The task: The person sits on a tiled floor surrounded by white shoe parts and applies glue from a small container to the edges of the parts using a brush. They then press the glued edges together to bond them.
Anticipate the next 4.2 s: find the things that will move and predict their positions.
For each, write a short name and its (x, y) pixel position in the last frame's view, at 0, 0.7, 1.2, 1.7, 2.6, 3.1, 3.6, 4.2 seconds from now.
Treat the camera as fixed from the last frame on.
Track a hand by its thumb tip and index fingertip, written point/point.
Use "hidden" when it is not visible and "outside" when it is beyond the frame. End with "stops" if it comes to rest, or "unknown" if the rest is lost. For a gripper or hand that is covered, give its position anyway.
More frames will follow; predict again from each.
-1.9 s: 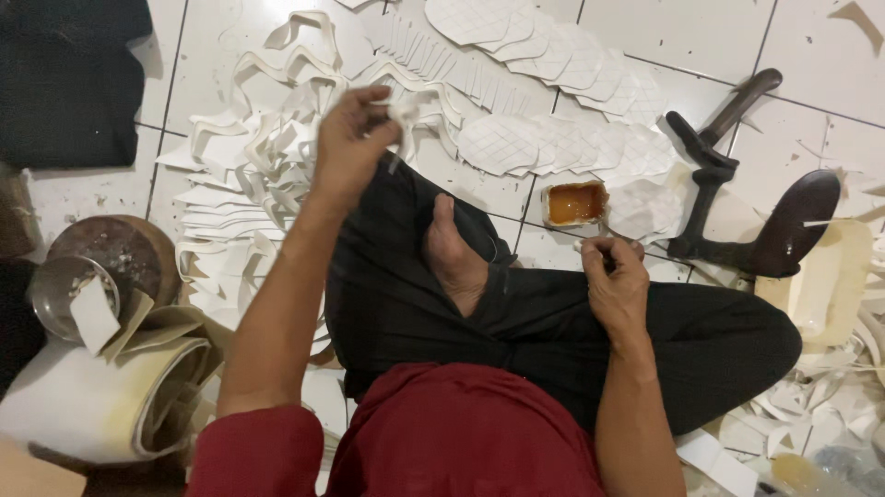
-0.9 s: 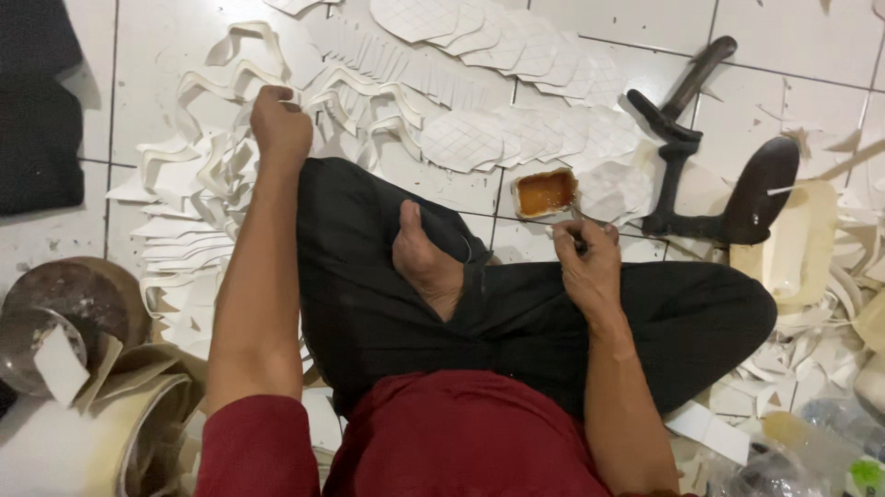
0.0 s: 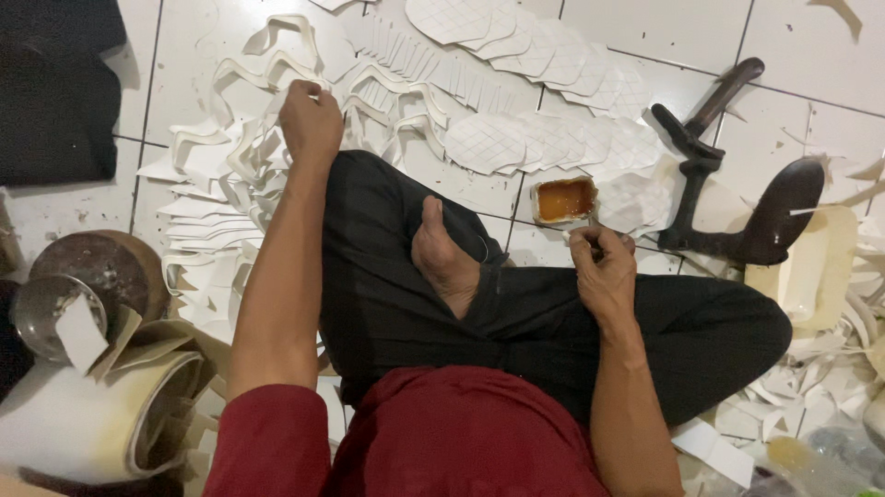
small glue brush: (595, 228) (563, 190) (574, 211) (572, 219) (564, 240) (584, 250) (547, 260) (553, 249)
curved white shoe strip: hidden hidden hidden (236, 154) (398, 220) (528, 270) (522, 257) (531, 259)
left hand: (320, 94)/(319, 90) (267, 206)/(251, 218) (210, 222)/(202, 216) (241, 162)/(222, 161) (379, 215)/(384, 185) (511, 270)/(522, 223) (512, 274)/(525, 221) (517, 275)/(536, 221)
right hand: (577, 238)/(573, 239) (557, 200)/(560, 195) (576, 216)/(582, 210) (569, 224)/(573, 215) (558, 240)/(556, 236) (584, 258)/(581, 243) (545, 260)/(544, 253) (550, 251)/(547, 244)

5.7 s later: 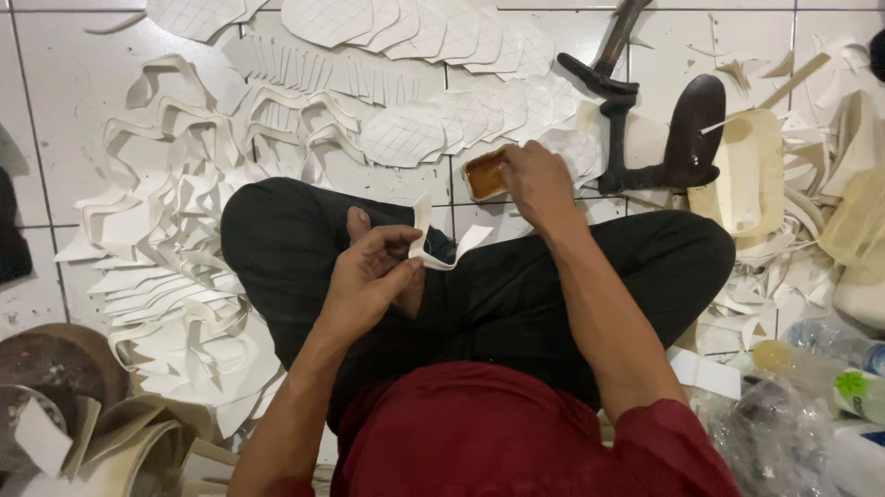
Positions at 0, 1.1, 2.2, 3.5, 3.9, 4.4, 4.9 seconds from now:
small glue brush: (506, 163) (446, 245) (437, 249) (526, 177) (512, 176) (494, 199) (448, 249)
curved white shoe strip: (431, 251) (435, 233) (431, 242) (411, 248) (421, 244) (429, 240) (434, 243)
left hand: (419, 262)/(416, 231) (430, 260)/(428, 210) (426, 249)/(427, 226) (400, 259)/(404, 222) (414, 255)/(417, 231) (429, 267)/(428, 222) (429, 268)/(431, 220)
right hand: (502, 168)/(506, 165) (436, 243)/(436, 236) (437, 249)/(432, 239) (515, 178)/(524, 171) (506, 182)/(517, 182) (499, 201)/(493, 196) (444, 255)/(441, 246)

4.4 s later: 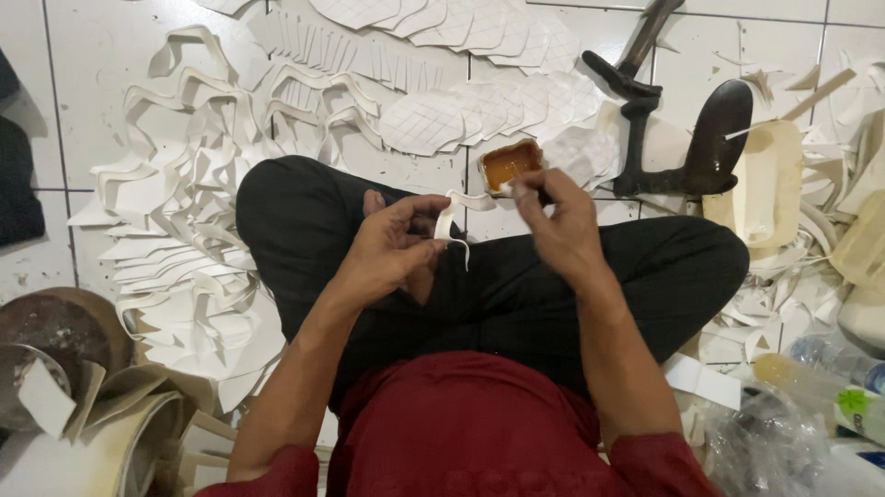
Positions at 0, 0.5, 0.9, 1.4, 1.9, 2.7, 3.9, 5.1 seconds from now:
small glue brush: (514, 186) (466, 233) (466, 230) (466, 234) (464, 233) (466, 228) (462, 234) (541, 196)
curved white shoe strip: (447, 224) (450, 227) (453, 230) (454, 229) (452, 226) (453, 225) (451, 215) (298, 110)
left hand: (445, 251)/(446, 205) (444, 252)/(449, 205) (450, 246)/(455, 210) (450, 248)/(454, 206) (447, 250)/(454, 203) (450, 237)/(452, 212) (442, 230)/(442, 177) (301, 131)/(280, 78)
right hand: (520, 189)/(513, 183) (462, 239)/(459, 229) (462, 228)/(462, 219) (464, 237)/(459, 230) (464, 236)/(463, 230) (467, 232)/(463, 225) (460, 234)/(460, 229) (545, 205)/(541, 204)

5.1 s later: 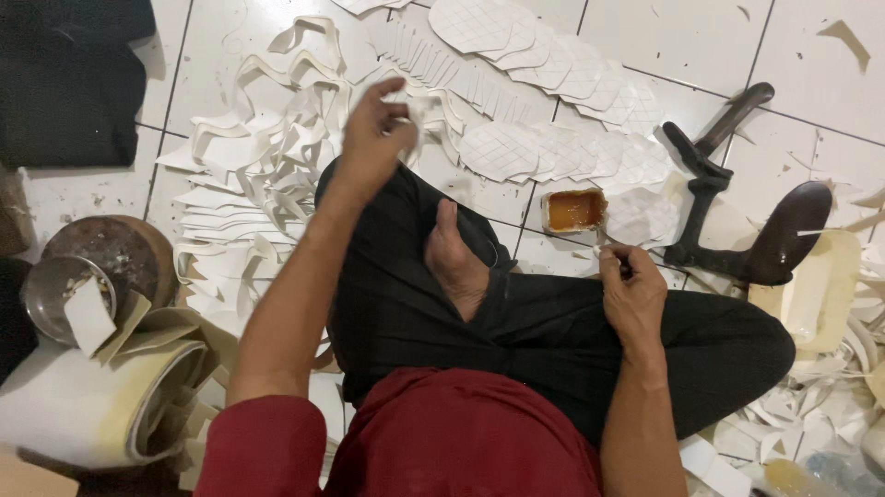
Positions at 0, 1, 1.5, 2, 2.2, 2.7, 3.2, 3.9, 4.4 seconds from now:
small glue brush: (606, 244) (604, 239) (604, 228) (583, 211) (588, 211) (584, 215) stops
curved white shoe strip: (412, 113) (332, 87) hidden hidden hidden hidden hidden hidden hidden
curved white shoe strip: hidden (191, 257) (191, 257) (191, 257) (191, 257) (191, 257) (191, 257) (243, 252) (260, 267)
left hand: (410, 132)/(404, 82) (326, 99)/(317, 71) (336, 127)/(326, 97) (319, 178)/(307, 148) (318, 174)/(307, 145) (317, 176)/(307, 148) (276, 211)/(255, 205) (249, 251)/(241, 249) (275, 258)/(260, 266)
right hand: (608, 254)/(603, 252) (608, 249)/(603, 247) (600, 228)/(602, 221) (584, 213)/(585, 207) (586, 217)/(592, 215) (584, 217)/(586, 204) (583, 216)/(584, 208) stops

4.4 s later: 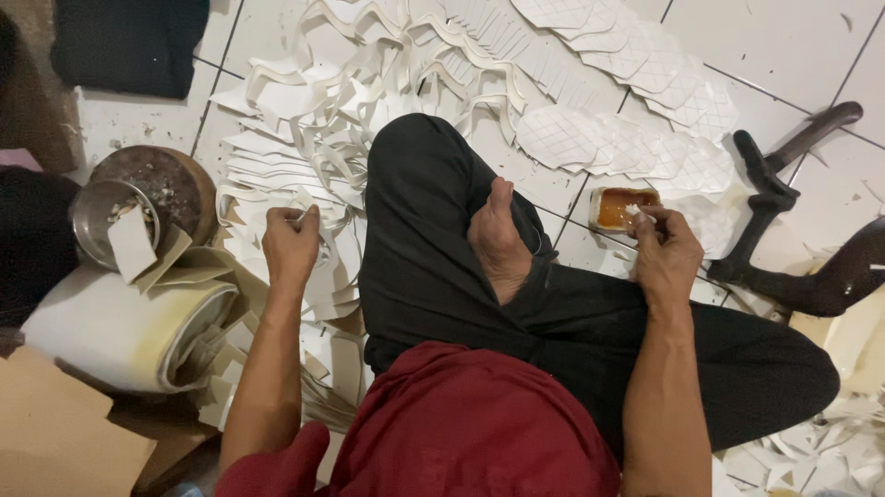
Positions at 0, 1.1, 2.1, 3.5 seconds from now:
small glue brush: (640, 214) (625, 207) (668, 245) (639, 238)
curved white shoe strip: (299, 218) (291, 190) (570, 252) (580, 253)
left hand: (317, 210)/(300, 216) (300, 191)/(288, 182) (575, 248)/(587, 209) (574, 265)/(596, 216)
right hand: (641, 219)/(642, 210) (630, 208)/(619, 202) (674, 251)/(679, 234) (638, 241)/(635, 231)

